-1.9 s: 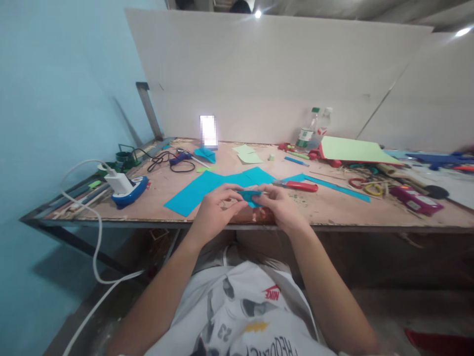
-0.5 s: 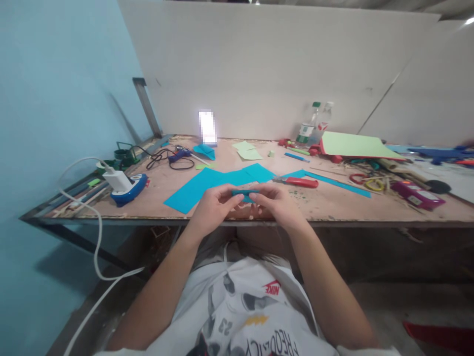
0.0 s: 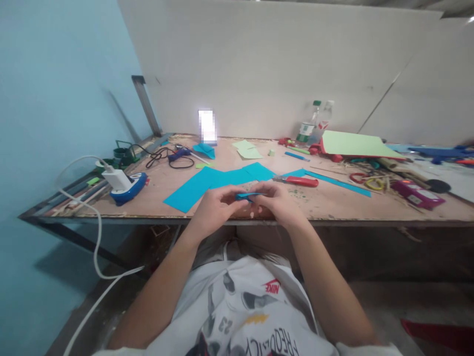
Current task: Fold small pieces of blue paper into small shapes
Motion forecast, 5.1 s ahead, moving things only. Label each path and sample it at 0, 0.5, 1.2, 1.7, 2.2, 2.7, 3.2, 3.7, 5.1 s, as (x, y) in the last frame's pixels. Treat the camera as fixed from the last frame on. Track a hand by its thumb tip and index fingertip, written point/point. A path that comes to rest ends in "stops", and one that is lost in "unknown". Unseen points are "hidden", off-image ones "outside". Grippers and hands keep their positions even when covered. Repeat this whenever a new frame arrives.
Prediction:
small folded blue paper: (246, 196) (245, 193) (243, 190) (244, 189) (241, 186) (242, 188) (246, 190) (246, 190) (249, 187)
left hand: (249, 201)/(250, 193) (244, 194)/(240, 202) (241, 191)/(237, 199) (241, 189)/(237, 197) (240, 187)/(238, 192) (239, 187)/(233, 196) (244, 191)/(236, 201) (246, 190)/(238, 204) (241, 190)/(238, 193)
right hand: (246, 197)/(247, 196) (248, 191)/(247, 197) (245, 196)/(251, 206) (246, 194)/(252, 197) (249, 195)/(256, 191) (247, 194)/(255, 194) (246, 193)/(251, 203) (246, 191)/(252, 205) (249, 189)/(249, 198)

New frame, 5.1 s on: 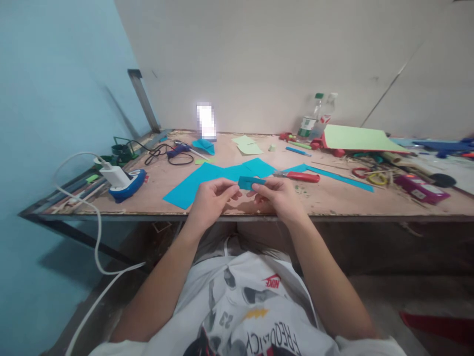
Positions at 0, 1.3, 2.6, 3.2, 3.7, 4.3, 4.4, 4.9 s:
left hand: (241, 186)/(239, 189) (245, 190)/(237, 190) (248, 188)/(241, 195) (249, 187)/(241, 200) (250, 188)/(241, 201) (244, 187)/(236, 202) (244, 187)/(236, 202) (249, 191)/(239, 204)

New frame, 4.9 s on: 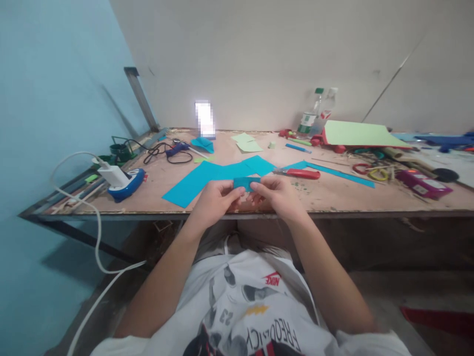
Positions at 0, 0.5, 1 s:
right hand: (247, 183)/(252, 198) (244, 193)/(246, 200) (243, 194)/(250, 203)

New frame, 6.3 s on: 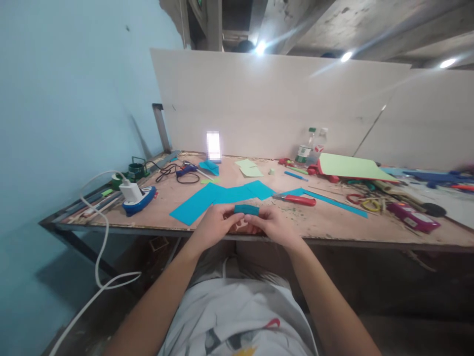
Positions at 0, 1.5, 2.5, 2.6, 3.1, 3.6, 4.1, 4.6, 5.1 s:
left hand: (246, 213)/(239, 224) (245, 213)/(237, 223) (247, 214)/(238, 225) (247, 214)/(238, 225) (244, 211)/(238, 220) (243, 208)/(239, 217) (241, 205)/(236, 205) (242, 209)/(240, 209) (246, 212)/(245, 206)
right hand: (242, 216)/(247, 228) (247, 214)/(256, 226) (245, 217)/(254, 228) (245, 218)/(253, 228) (246, 212)/(258, 225) (246, 212)/(255, 224) (246, 217)/(249, 225) (249, 211)/(251, 222) (249, 210)/(250, 221)

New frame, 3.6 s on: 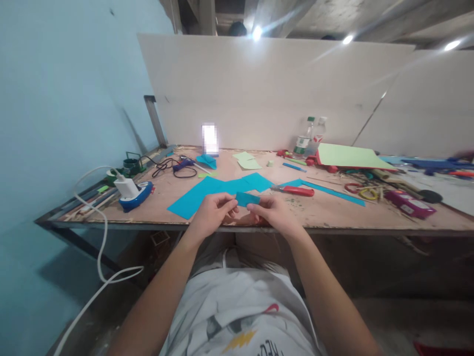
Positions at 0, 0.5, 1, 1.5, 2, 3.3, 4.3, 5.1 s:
left hand: (242, 201)/(238, 209) (240, 198)/(234, 198) (241, 201)/(239, 201) (245, 204)/(243, 199) (237, 200)/(236, 196) (242, 199)/(235, 204) (242, 203)/(235, 201) (247, 203)/(241, 211)
right hand: (245, 204)/(254, 216) (244, 209)/(248, 217) (247, 203)/(249, 214) (247, 203)/(248, 213) (247, 202)/(251, 212) (248, 201)/(253, 210) (245, 205)/(242, 196) (245, 204)/(247, 213)

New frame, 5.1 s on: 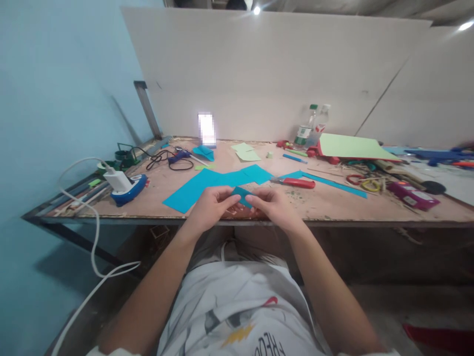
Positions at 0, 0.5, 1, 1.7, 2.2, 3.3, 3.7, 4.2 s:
left hand: (246, 197)/(239, 204) (248, 199)/(240, 209) (247, 197)/(242, 208) (247, 202)/(240, 211) (245, 200)/(238, 208) (243, 194)/(236, 196) (235, 193)/(230, 187) (242, 197)/(234, 196)
right hand: (244, 197)/(247, 206) (243, 202)/(252, 210) (242, 201)/(249, 210) (241, 207)/(243, 214) (242, 205)/(252, 216) (240, 200)/(241, 210) (243, 196)/(250, 206) (244, 199)/(250, 208)

